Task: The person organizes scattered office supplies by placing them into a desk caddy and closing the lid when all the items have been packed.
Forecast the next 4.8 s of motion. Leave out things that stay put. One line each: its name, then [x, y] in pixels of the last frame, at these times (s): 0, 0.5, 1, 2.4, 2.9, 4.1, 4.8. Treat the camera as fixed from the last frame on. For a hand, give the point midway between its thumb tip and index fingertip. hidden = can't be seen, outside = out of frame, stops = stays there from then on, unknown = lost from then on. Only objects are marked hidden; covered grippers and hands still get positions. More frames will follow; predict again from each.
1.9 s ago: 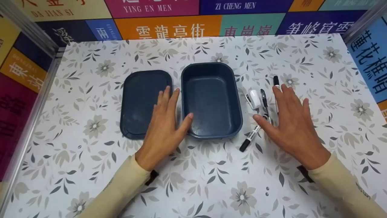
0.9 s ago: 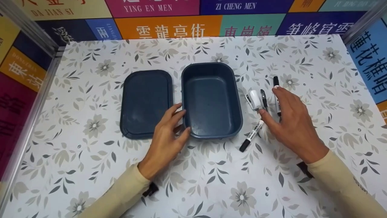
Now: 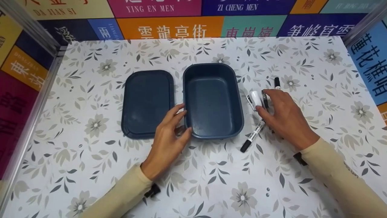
small white stapler: [255, 100] [255, 100] [254, 100] [255, 99] [254, 90] [234, 87] [224, 86]
right hand: [264, 97] [261, 98] [260, 99] [262, 103] [259, 95] [240, 91] [231, 91]

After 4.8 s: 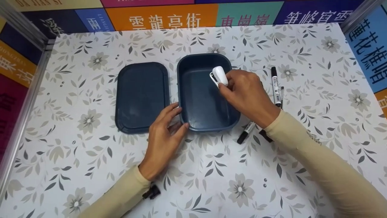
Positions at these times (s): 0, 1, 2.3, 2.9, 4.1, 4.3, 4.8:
small white stapler: [219, 76] [206, 68] [193, 73] [193, 80] stops
right hand: [227, 82] [215, 73] [202, 76] [201, 75] [235, 60] [240, 62] [250, 69]

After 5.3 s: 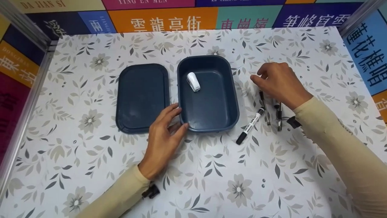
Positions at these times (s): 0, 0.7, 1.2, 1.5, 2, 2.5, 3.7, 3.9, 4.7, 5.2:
white marker with black cap: [277, 103] [277, 103] [277, 103] [277, 103] [274, 89] [272, 86] [243, 82] [237, 84] [220, 83] [211, 87]
right hand: [258, 74] [268, 77] [274, 82] [274, 84] [276, 88] [278, 87] [246, 81] [240, 84] [223, 84] [216, 86]

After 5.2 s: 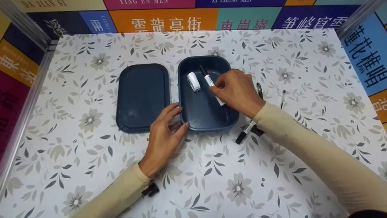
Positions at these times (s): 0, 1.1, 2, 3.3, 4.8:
clear pen with black grip: [261, 92] [261, 92] [261, 92] [261, 92] [262, 104]
right hand: [216, 86] [216, 86] [219, 71] [245, 79] [264, 92]

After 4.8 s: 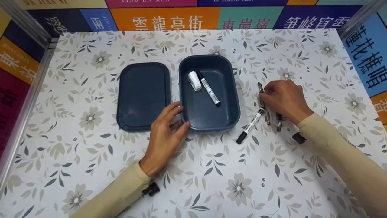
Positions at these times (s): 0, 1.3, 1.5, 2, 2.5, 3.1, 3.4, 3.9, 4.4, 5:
clear pen with black grip: [264, 104] [267, 99] [265, 99] [257, 97] [254, 95] [244, 94] [237, 95] [226, 97] [217, 101] [211, 106]
right hand: [265, 92] [267, 90] [264, 90] [256, 88] [253, 86] [242, 85] [237, 85] [226, 87] [217, 90] [209, 97]

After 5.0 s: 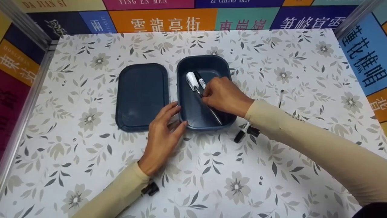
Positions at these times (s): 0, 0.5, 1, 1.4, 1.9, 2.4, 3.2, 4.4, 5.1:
right hand: [206, 96] [209, 94] [213, 89] [219, 87] [230, 84] [239, 86] [250, 102] [253, 121] [254, 120]

